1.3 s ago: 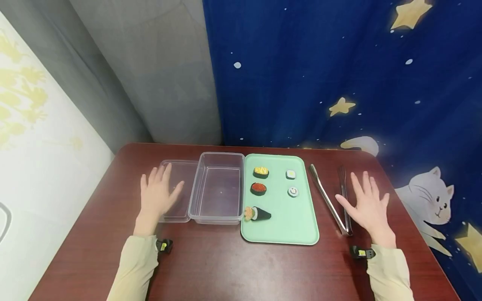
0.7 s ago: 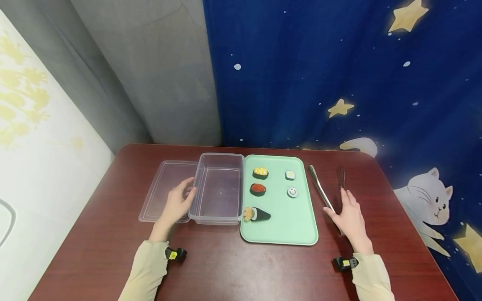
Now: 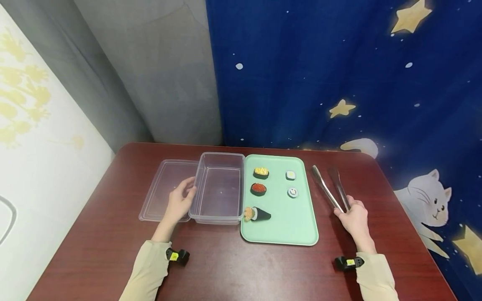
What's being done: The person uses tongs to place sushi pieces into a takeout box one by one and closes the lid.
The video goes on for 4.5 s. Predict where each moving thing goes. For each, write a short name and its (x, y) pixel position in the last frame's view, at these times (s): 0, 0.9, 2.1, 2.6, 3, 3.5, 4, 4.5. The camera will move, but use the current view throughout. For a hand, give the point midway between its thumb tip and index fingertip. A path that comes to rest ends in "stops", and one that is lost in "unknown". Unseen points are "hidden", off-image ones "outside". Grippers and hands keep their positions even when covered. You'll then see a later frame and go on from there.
metal tongs: (335, 196) (294, 175) (284, 178) (285, 176) (286, 167) (272, 160) (248, 161) (236, 165)
yellow-topped sushi: (261, 173) (261, 173) (262, 171) (263, 169) (261, 160) (246, 153) (224, 158) (215, 165)
right hand: (339, 204) (303, 185) (292, 185) (294, 182) (295, 173) (281, 165) (258, 164) (247, 167)

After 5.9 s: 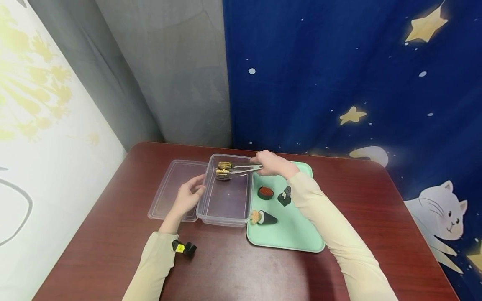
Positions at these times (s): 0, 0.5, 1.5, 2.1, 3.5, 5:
metal tongs: (242, 169) (256, 160) (308, 170) (322, 183) (324, 186) (275, 166)
square sushi roll with pale green center: (298, 180) (298, 180) (298, 180) (298, 180) (299, 179) (249, 163)
right hand: (250, 167) (266, 163) (317, 177) (331, 191) (333, 193) (284, 169)

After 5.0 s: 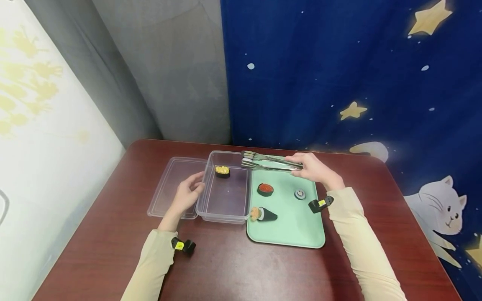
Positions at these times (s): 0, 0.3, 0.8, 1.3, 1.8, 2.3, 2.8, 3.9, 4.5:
metal tongs: (274, 163) (266, 163) (255, 163) (251, 164) (248, 165) (248, 166) (258, 164) (292, 181) (294, 191)
square sushi roll with pale green center: (248, 161) (241, 162) (237, 168) (236, 170) (236, 171) (238, 173) stops
right hand: (284, 166) (275, 164) (267, 160) (262, 160) (258, 161) (258, 161) (268, 161) (304, 184) (305, 196)

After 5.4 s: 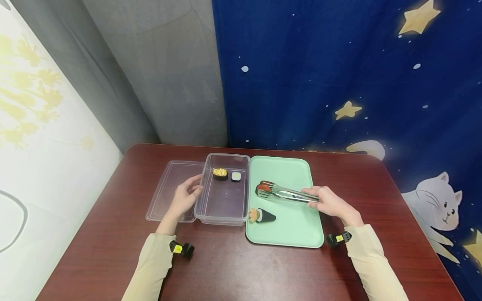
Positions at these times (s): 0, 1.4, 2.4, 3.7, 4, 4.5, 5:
metal tongs: (290, 193) (286, 168) (255, 170) (240, 180) (238, 182) stops
red roe sushi: (264, 189) (258, 163) (227, 167) (216, 184) (215, 186) stops
right hand: (301, 198) (299, 173) (267, 172) (253, 182) (251, 182) (247, 181) (248, 178)

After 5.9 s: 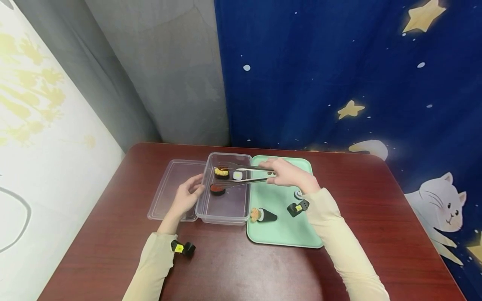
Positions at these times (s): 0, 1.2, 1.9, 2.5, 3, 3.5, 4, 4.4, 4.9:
metal tongs: (248, 174) (300, 183) (322, 200) (325, 203) (325, 204) (325, 205) (324, 205) (320, 197) (303, 176)
round white sushi roll: (298, 194) (298, 194) (298, 194) (298, 194) (299, 194) (299, 195) (297, 195) (292, 190) (275, 172)
right hand: (259, 174) (311, 189) (333, 210) (337, 212) (337, 213) (337, 213) (336, 212) (332, 206) (315, 184)

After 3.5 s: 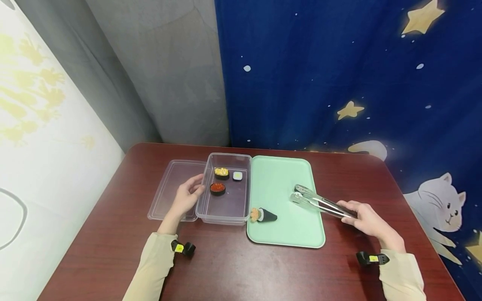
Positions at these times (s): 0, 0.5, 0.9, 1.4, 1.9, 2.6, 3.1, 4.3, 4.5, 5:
metal tongs: (325, 205) (323, 205) (320, 197) (303, 176) (276, 171) (257, 174) (251, 175) (245, 178) (248, 176) (259, 179)
round white sushi roll: (298, 195) (297, 195) (292, 190) (275, 172) (247, 171) (234, 178) (233, 184) (232, 187) stops
right hand: (336, 214) (336, 212) (332, 206) (314, 184) (286, 173) (268, 173) (263, 171) (259, 172) (262, 172) (272, 175)

